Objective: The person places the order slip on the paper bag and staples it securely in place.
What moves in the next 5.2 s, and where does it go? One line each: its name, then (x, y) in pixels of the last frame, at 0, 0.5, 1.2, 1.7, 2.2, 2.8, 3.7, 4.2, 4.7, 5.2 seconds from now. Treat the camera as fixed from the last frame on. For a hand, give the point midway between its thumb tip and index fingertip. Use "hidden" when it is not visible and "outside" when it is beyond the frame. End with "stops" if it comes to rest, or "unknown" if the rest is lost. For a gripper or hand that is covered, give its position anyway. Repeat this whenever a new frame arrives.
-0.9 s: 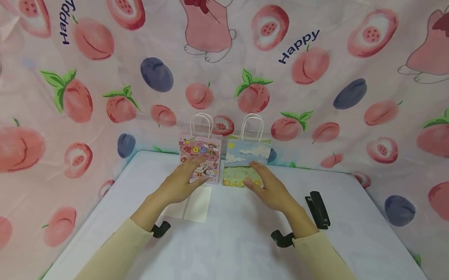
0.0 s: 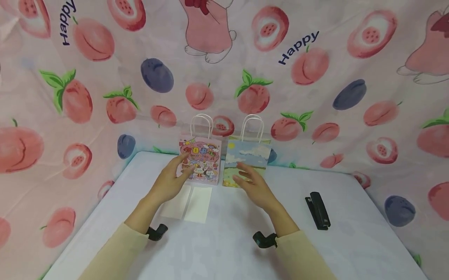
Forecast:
left hand: (193, 160) (183, 156) (181, 152) (183, 155) (183, 156) (183, 156) (184, 155) (182, 154) (183, 156) (185, 159)
right hand: (236, 170) (228, 166) (222, 166) (218, 166) (217, 166) (220, 162) (220, 161) (220, 161) (222, 161) (227, 165)

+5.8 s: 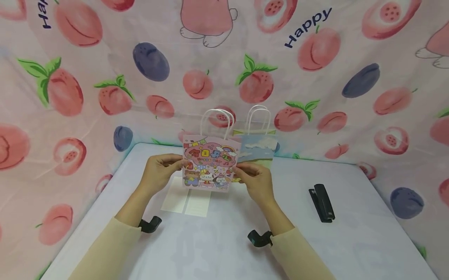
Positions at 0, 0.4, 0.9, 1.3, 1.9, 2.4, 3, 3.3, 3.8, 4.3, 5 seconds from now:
pink cartoon paper bag: (210, 163) (218, 168) (235, 173) (241, 175) (243, 176) (242, 179) (242, 184) stops
left hand: (188, 161) (195, 165) (212, 169) (219, 171) (221, 174) (221, 177) (221, 182) stops
right hand: (235, 167) (242, 172) (259, 176) (266, 178) (267, 179) (265, 182) (265, 187) (265, 188) (264, 190) (264, 190) (263, 177)

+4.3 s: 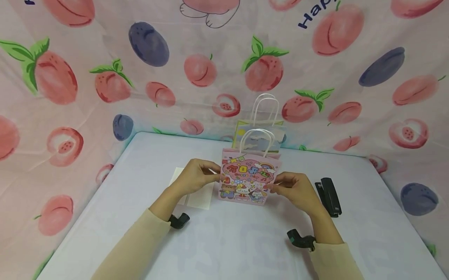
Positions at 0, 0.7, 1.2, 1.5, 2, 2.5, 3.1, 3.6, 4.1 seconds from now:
left hand: (225, 176) (225, 176) (225, 175) (222, 171) (209, 165) (198, 165) (190, 166) (185, 171) (184, 172)
right hand: (270, 185) (269, 172) stops

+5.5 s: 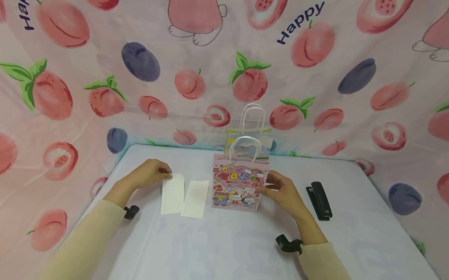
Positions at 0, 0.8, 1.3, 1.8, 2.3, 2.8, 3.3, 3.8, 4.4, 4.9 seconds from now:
white order slip: (173, 194) (173, 188) (181, 185) (191, 185) (198, 189) (208, 190) (220, 181) (229, 179) stops
left hand: (173, 176) (174, 169) (182, 167) (190, 169) (197, 172) (204, 173) (215, 170) (225, 165) (231, 165) (231, 163)

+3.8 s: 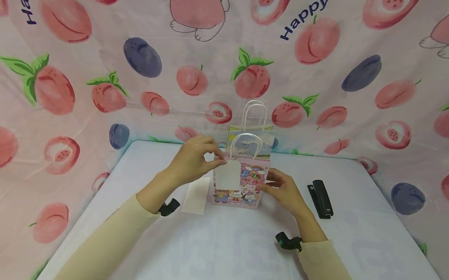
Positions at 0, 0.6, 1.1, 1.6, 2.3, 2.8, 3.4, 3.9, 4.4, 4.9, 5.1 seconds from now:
white order slip: (227, 176) (233, 177) (234, 176) (235, 175) (237, 176) (238, 178) (240, 178) (240, 176) (240, 175) (243, 177) (243, 177)
left hand: (226, 163) (232, 163) (232, 160) (235, 154) (236, 161) (237, 163) (237, 162) (236, 159) (237, 160) stops
right hand: (258, 178) (258, 178) (258, 179) (258, 179) (256, 179) (253, 161) (251, 160) (252, 159) stops

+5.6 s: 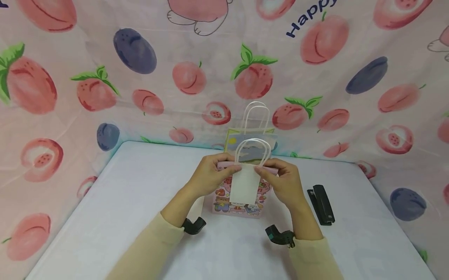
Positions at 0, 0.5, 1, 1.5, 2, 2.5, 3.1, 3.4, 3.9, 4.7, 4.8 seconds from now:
right hand: (258, 168) (259, 168) (259, 168) (259, 168) (259, 168) (259, 168) (259, 168) (260, 168) (268, 165) (290, 164) (292, 165)

